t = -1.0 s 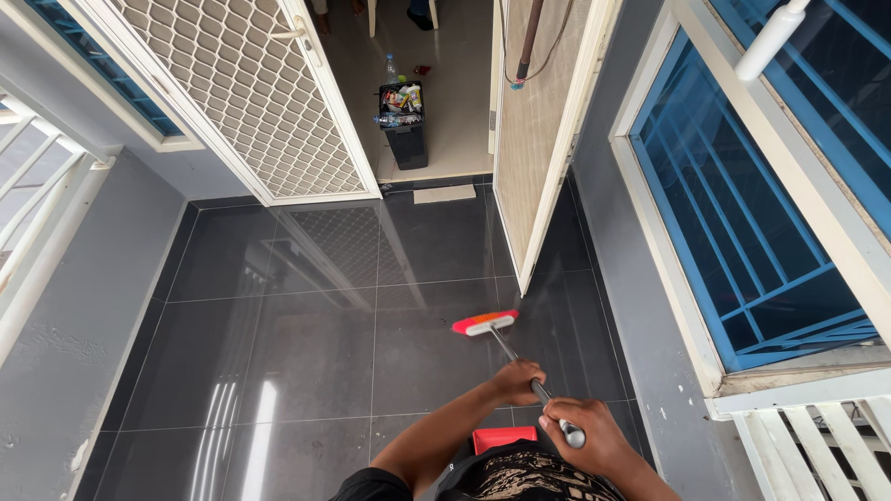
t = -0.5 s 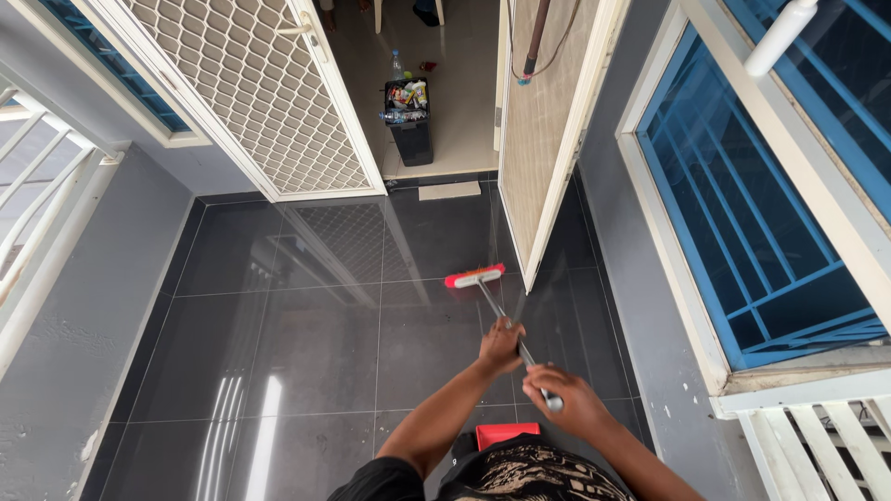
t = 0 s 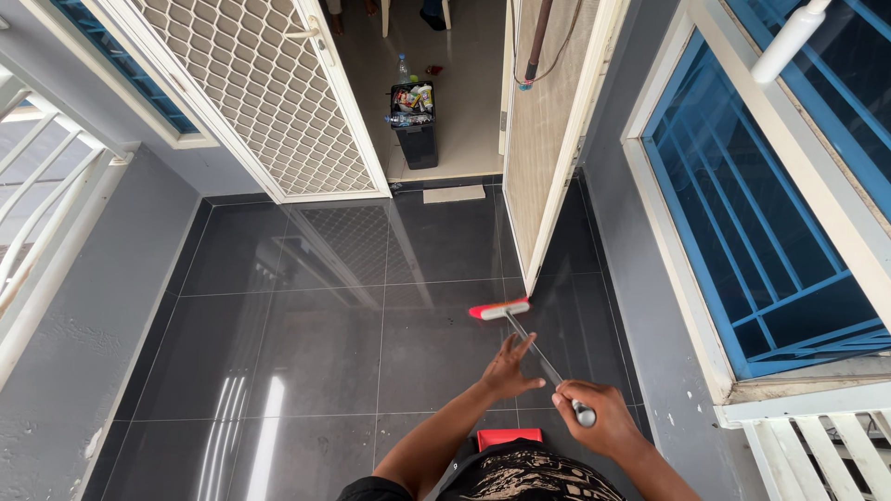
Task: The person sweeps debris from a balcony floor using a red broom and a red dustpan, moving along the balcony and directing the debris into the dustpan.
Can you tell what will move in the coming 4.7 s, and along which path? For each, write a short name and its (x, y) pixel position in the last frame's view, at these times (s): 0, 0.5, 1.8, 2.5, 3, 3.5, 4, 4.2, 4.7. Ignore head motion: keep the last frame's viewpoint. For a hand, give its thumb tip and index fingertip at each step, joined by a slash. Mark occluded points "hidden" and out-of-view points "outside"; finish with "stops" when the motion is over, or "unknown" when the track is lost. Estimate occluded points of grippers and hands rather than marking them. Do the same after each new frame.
red broom with gray handle: (526, 338) (543, 364) (598, 350) (570, 358) (571, 369) (607, 392) (554, 368) (596, 382) (540, 374)
left hand: (541, 387)/(532, 336) (588, 404)/(574, 401) (614, 431)/(598, 423) (589, 455)/(577, 446) (585, 429)/(573, 424) (572, 426)/(557, 422) (578, 437)/(559, 432) (561, 438)/(547, 433) (582, 448)/(569, 443)
right hand: (555, 399)/(561, 400) (584, 468)/(592, 439) (566, 370)/(577, 354) (555, 380)/(561, 383) (547, 396)/(546, 377) (556, 404)/(563, 398) (543, 406)/(541, 391) (557, 407)/(566, 402) (536, 397)/(539, 376)

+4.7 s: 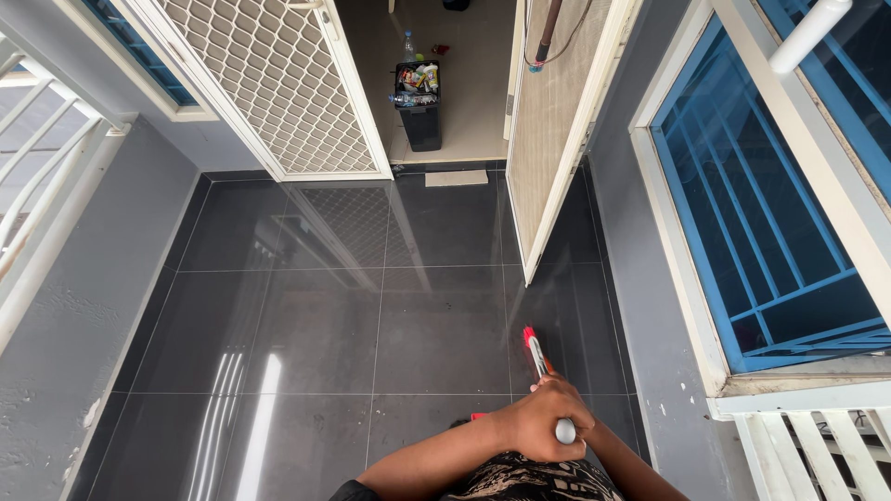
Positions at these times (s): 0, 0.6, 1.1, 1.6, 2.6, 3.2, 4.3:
red broom with gray handle: (539, 363) (535, 363) (536, 341) (528, 360) (528, 359) (509, 382) (542, 372)
left hand: (578, 439)/(565, 433) (573, 416)/(557, 417) (595, 413)/(586, 417) (604, 418)/(582, 424) (608, 421)/(585, 427) (596, 428)/(569, 431) (554, 387)/(562, 347)
right hand: (533, 385)/(537, 365) (528, 379)/(523, 373) (527, 373)/(529, 363) (534, 391)/(527, 379) (533, 397)/(528, 379) (518, 400)/(517, 391) (552, 380)/(557, 382)

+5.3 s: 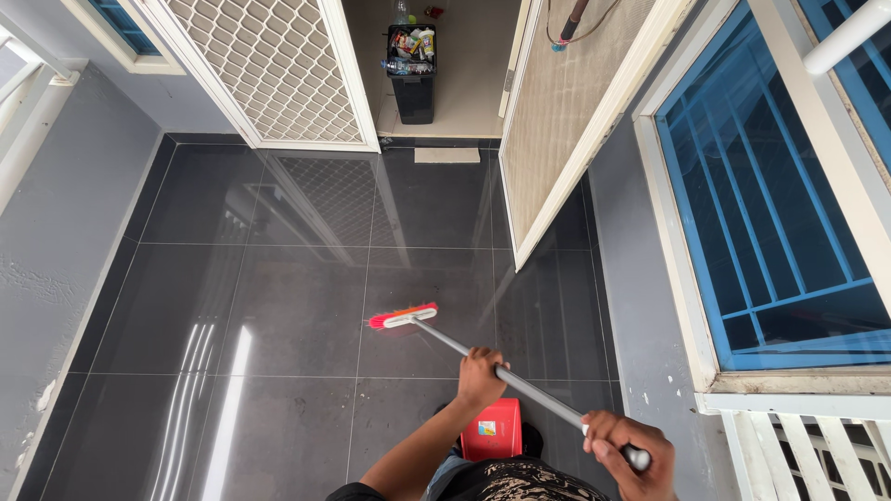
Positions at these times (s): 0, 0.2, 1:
red broom with gray handle: (459, 348) (443, 349) (500, 360)
left hand: (506, 366)/(499, 369) (490, 365)/(484, 369) (547, 384)/(532, 389)
right hand: (598, 439)/(611, 459) (571, 423)/(585, 447) (593, 454)/(634, 474)

